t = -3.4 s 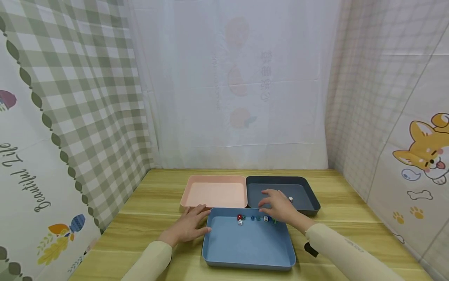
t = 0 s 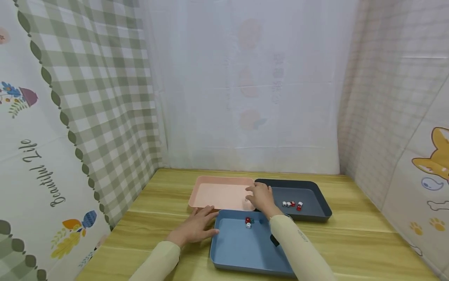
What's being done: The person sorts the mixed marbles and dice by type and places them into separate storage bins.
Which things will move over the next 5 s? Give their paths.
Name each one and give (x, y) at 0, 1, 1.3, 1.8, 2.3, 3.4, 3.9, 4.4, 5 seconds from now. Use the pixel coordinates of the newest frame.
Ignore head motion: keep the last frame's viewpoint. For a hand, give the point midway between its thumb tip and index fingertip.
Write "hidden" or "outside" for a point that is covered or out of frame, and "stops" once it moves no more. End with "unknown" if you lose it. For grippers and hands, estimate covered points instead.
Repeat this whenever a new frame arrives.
right hand: (250, 196) (279, 194) (282, 198) (290, 208) (293, 220) (296, 225) stops

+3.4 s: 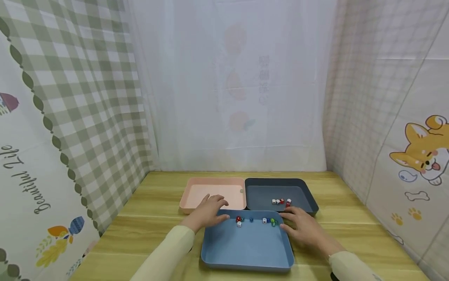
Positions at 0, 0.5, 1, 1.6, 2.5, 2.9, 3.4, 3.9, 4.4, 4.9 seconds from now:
blue glass marble: (251, 220) (251, 220) (251, 220) (251, 220) (252, 220) (252, 218) (247, 207) (237, 196) (223, 189) (215, 189)
left hand: (233, 213) (244, 213) (257, 220) (257, 223) (255, 225) (257, 220) (252, 210) (241, 199) (226, 190) (218, 192)

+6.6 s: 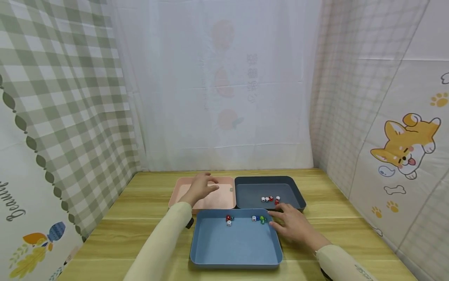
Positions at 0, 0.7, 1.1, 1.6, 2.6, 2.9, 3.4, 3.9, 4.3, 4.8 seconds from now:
light green glass marble: (262, 222) (262, 222) (262, 222) (262, 222) (263, 222) (262, 218) (253, 206) (238, 193) (225, 187) (207, 187)
left hand: (222, 187) (254, 204) (263, 214) (267, 222) (268, 225) (265, 219) (258, 208) (243, 196) (229, 190) (211, 188)

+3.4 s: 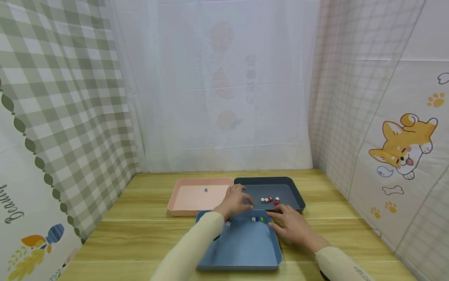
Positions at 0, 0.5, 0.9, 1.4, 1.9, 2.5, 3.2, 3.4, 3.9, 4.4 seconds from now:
light green glass marble: (252, 207) (237, 194) (223, 188) (206, 188) (202, 192) hidden hidden hidden (206, 191) (206, 191)
left hand: (257, 209) (242, 197) (228, 191) (210, 189) (205, 194) (210, 185) (228, 186) (235, 188) (243, 198) (255, 211)

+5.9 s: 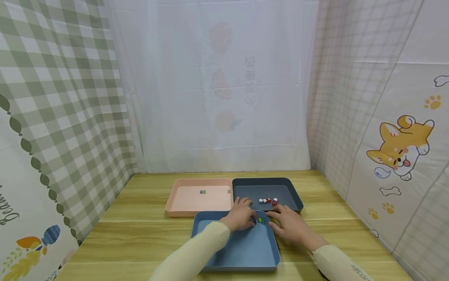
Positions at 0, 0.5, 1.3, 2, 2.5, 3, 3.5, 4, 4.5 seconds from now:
dark blue marble: (255, 221) (255, 220) (243, 200) (217, 187) (205, 188) (202, 187) (203, 188) (204, 190) (206, 191)
left hand: (260, 225) (261, 224) (248, 204) (221, 189) (209, 191) (207, 187) (214, 185) (231, 188) (249, 199)

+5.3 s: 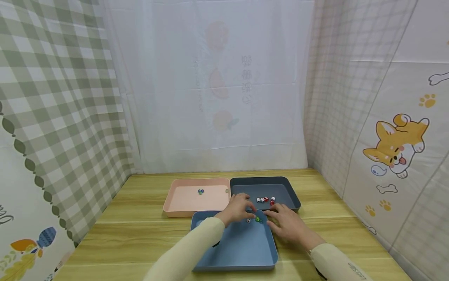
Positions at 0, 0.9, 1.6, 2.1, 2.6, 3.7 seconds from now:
bright green marble: (257, 219) (257, 221) (256, 214) (248, 202) (233, 192) (202, 188)
left hand: (260, 218) (261, 224) (260, 218) (252, 205) (237, 194) (206, 190)

